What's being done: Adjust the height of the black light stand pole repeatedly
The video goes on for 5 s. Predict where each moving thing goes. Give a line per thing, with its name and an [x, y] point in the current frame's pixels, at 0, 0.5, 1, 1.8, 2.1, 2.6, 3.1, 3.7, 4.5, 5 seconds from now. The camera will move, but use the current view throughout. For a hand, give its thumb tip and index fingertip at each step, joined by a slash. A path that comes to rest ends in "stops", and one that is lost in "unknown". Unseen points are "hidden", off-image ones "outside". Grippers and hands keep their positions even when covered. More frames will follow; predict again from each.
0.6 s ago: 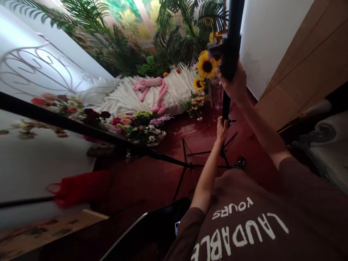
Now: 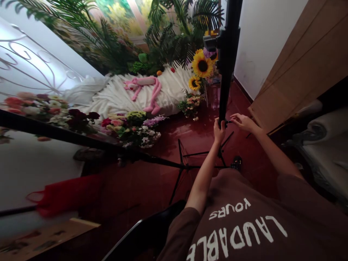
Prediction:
black light stand: [225, 98] [223, 100] [223, 100] [222, 121] [222, 121] [222, 121] [222, 121] [222, 121] [222, 121] [224, 92]
black light stand: [114, 149] [114, 149] [114, 149] [97, 168] [99, 166] [104, 159] [95, 155] [108, 151] [111, 147] [111, 147]
left hand: [223, 120]/[223, 119] [223, 120]/[223, 120] [217, 130]/[218, 127] [144, 158]/[143, 157] [142, 159]/[144, 158] [137, 158]/[139, 156] [99, 153]/[109, 145] [102, 154]/[112, 144] [198, 136]/[201, 133] [221, 115]/[224, 114]
right hand: [230, 119]/[230, 118] [229, 121]/[234, 123] [230, 124]/[227, 124] [158, 157]/[157, 164] [151, 161]/[156, 161] [153, 165]/[156, 159] [154, 156]/[158, 163] [156, 160]/[154, 160] [210, 136]/[203, 140] [232, 122]/[227, 125]

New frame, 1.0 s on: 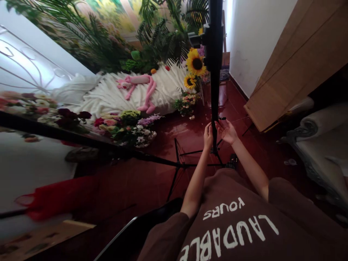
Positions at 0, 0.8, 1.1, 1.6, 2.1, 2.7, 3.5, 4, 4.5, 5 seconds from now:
black light stand: [215, 98] [214, 118] [214, 118] [214, 118] [214, 118] [214, 118] [214, 118] [216, 90] [215, 93] [215, 94]
black light stand: [111, 148] [86, 164] [88, 163] [94, 156] [84, 152] [98, 149] [102, 145] stops
left hand: [210, 127]/[212, 125] [137, 156]/[136, 155] [135, 157]/[137, 156] [129, 156]/[132, 154] [88, 151]/[99, 143] [92, 151]/[102, 142] [191, 133]/[194, 130] [213, 113]/[216, 111] [213, 112]/[216, 116] [213, 113]/[217, 115]
right hand: [223, 122]/[219, 121] [151, 155]/[150, 161] [144, 159]/[149, 159] [146, 163]/[149, 158] [147, 154]/[152, 161] [149, 158]/[147, 159] [203, 133]/[196, 137] [225, 119]/[220, 122] [222, 121]/[223, 119] [216, 116]/[217, 97]

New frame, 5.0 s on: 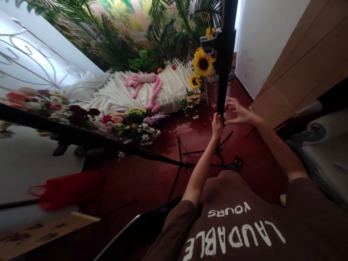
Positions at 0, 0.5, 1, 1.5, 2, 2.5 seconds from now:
black light stand: [222, 96] [222, 97] [221, 104] [221, 102] [221, 103] [225, 111]
left hand: [219, 115]/[222, 117] [211, 110]/[223, 112] unknown
right hand: [222, 119]/[224, 99] [206, 93]/[211, 64] [212, 115]/[217, 96] [228, 120]/[232, 110] [227, 117]/[229, 115] [213, 142]/[215, 141]

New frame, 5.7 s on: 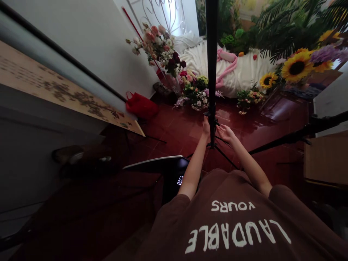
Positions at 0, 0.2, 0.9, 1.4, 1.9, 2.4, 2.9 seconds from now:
black light stand: [302, 134] [302, 134] [318, 118] [316, 117] [319, 118] [330, 117] [335, 117]
left hand: [204, 113]/[213, 113] [206, 127]/[209, 123] [308, 133]/[304, 130] [308, 132]/[306, 131] [300, 126]/[303, 129] [306, 130]/[303, 126] [311, 133]/[305, 132]
right hand: [222, 126]/[220, 124] [232, 133]/[230, 131] [312, 143]/[309, 141] [303, 143]/[309, 141] [302, 134]/[311, 130] outside/[341, 103] [336, 118]/[346, 112]

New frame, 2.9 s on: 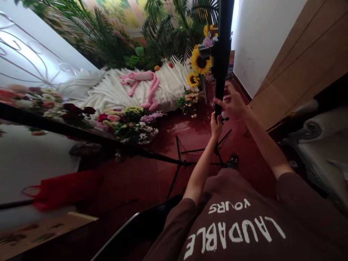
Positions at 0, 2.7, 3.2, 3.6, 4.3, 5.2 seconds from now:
black light stand: [219, 96] [200, 122] stops
black light stand: [117, 144] [124, 142] [115, 141] [112, 139] [105, 144] [108, 143]
left hand: [219, 114]/[220, 113] [139, 150]/[144, 152] [111, 144]/[116, 142] [95, 142]/[106, 137] [107, 151]/[98, 143] [211, 118]/[211, 112]
right hand: [212, 100]/[218, 90] [143, 159]/[145, 155] [150, 158]/[150, 157] [150, 154]/[148, 154] [147, 153]/[141, 151] [230, 120]/[226, 124]

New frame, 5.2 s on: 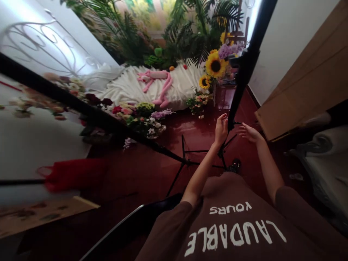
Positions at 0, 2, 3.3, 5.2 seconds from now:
black light stand: [235, 102] [236, 105] [235, 113] [235, 113]
left hand: [226, 120]/[227, 114] [226, 114]/[230, 111] [210, 131]/[214, 128] [142, 143]/[153, 143]
right hand: [242, 124]/[238, 128] [226, 115]/[227, 101] [236, 132]/[237, 133] [103, 128]/[88, 109]

